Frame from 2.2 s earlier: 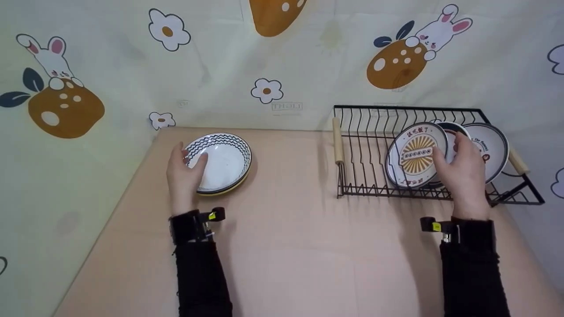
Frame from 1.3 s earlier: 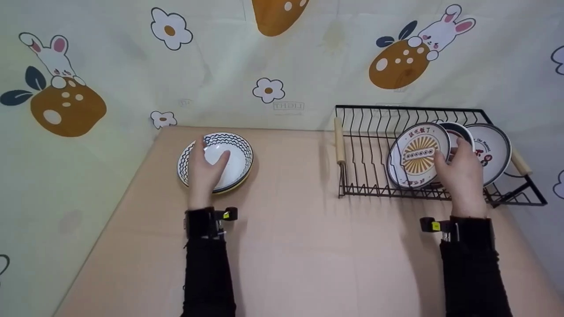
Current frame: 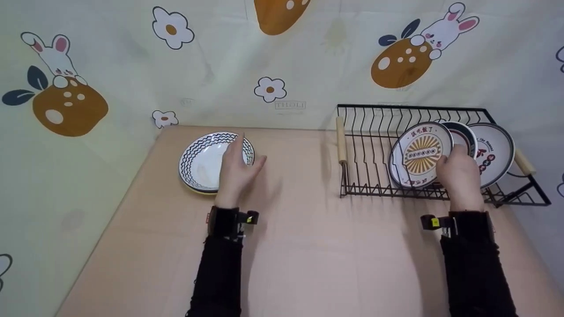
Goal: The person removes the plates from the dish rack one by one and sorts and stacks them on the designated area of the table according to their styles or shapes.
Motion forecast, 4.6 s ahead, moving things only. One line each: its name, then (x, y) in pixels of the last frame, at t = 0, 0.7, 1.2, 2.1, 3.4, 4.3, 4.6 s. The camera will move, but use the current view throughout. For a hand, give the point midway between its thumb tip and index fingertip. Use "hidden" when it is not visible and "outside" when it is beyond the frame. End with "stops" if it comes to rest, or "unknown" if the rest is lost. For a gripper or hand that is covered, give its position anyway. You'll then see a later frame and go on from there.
white plate with yellow sunburst pattern: (421, 154) (423, 153) (431, 150) (442, 134) (421, 135) (395, 137) (385, 140)
left hand: (250, 148) (274, 153) (291, 159) (304, 161) (306, 157) (307, 154) (309, 153)
right hand: (445, 158) (449, 157) (458, 153) (475, 142) (457, 147) (430, 148) (419, 150)

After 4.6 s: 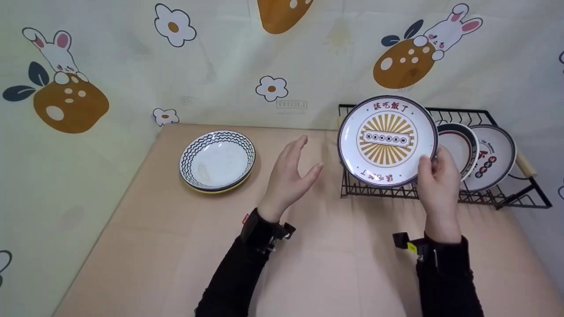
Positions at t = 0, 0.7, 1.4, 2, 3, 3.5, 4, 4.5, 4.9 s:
white plate with yellow sunburst pattern: (387, 141) (371, 147) (361, 152) (353, 155) (342, 154) (332, 147) (319, 141) (304, 133) (295, 131)
left hand: (310, 152) (313, 153) (310, 154) (311, 158) (300, 156) (290, 151) (277, 146) (264, 143) (258, 142)
right hand: (421, 151) (405, 156) (395, 159) (388, 159) (382, 160) (381, 159) (385, 160) (391, 157) (396, 156)

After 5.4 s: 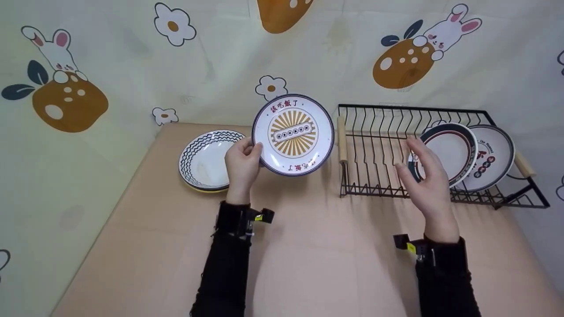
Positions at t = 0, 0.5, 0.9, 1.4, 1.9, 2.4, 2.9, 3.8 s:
white plate with yellow sunburst pattern: (293, 135) (293, 139) (298, 145) (303, 153) (302, 159) (301, 164) (301, 167) (301, 169)
left hand: (256, 143) (259, 147) (265, 152) (271, 160) (271, 165) (272, 168) (273, 170) (268, 171)
right hand: (400, 156) (403, 156) (403, 159) (407, 160) (418, 156) (432, 155) (442, 152) (452, 150)

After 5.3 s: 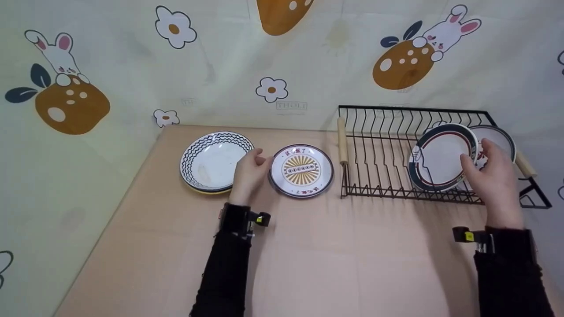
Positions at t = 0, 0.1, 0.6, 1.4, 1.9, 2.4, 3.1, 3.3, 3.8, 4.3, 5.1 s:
white plate with dark green rim and red ring: (443, 158) (443, 158) (443, 158) (443, 158) (443, 158) (444, 157) (444, 157) (449, 153) (456, 151) (462, 145) (450, 135)
left hand: (263, 156) (264, 155) (270, 151) (279, 153) (286, 155) (291, 158) (302, 161) (304, 161) (308, 163) (310, 162) (314, 160)
right hand: (473, 148) (472, 149) (470, 150) (467, 151) (465, 155) (463, 165) (467, 166) (472, 163) (480, 162) (489, 157) (478, 146)

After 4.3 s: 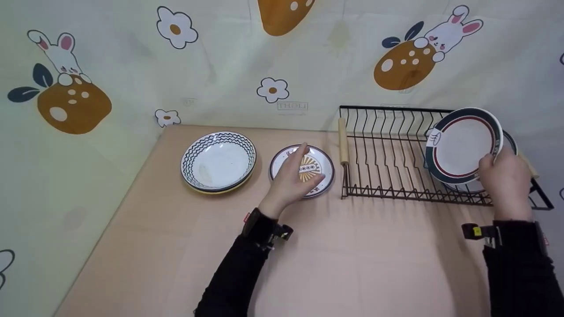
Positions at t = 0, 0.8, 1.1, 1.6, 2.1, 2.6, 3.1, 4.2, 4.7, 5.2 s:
white plate with dark green rim and red ring: (464, 146) (451, 136) (445, 135) (427, 132) (413, 132) (395, 136) (380, 141) (356, 155) (354, 157) (347, 156)
right hand: (490, 158) (480, 147) (471, 147) (453, 145) (436, 146) (419, 148) (406, 152) (382, 165) stops

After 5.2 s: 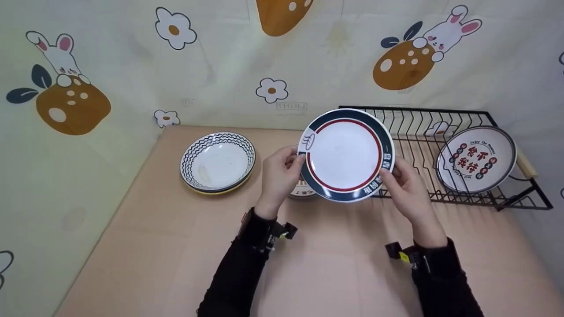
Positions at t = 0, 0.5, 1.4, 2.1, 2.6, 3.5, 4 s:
white plate with dark green rim and red ring: (345, 156) (336, 150) (309, 140) (296, 142) (295, 149) (298, 160) (298, 164)
left hand: (301, 155) (290, 151) (267, 147) (259, 148) (261, 153) (265, 163) (267, 166)
right hand: (377, 166) (380, 164) (388, 169) (392, 171) (396, 173) (407, 174) (414, 174)

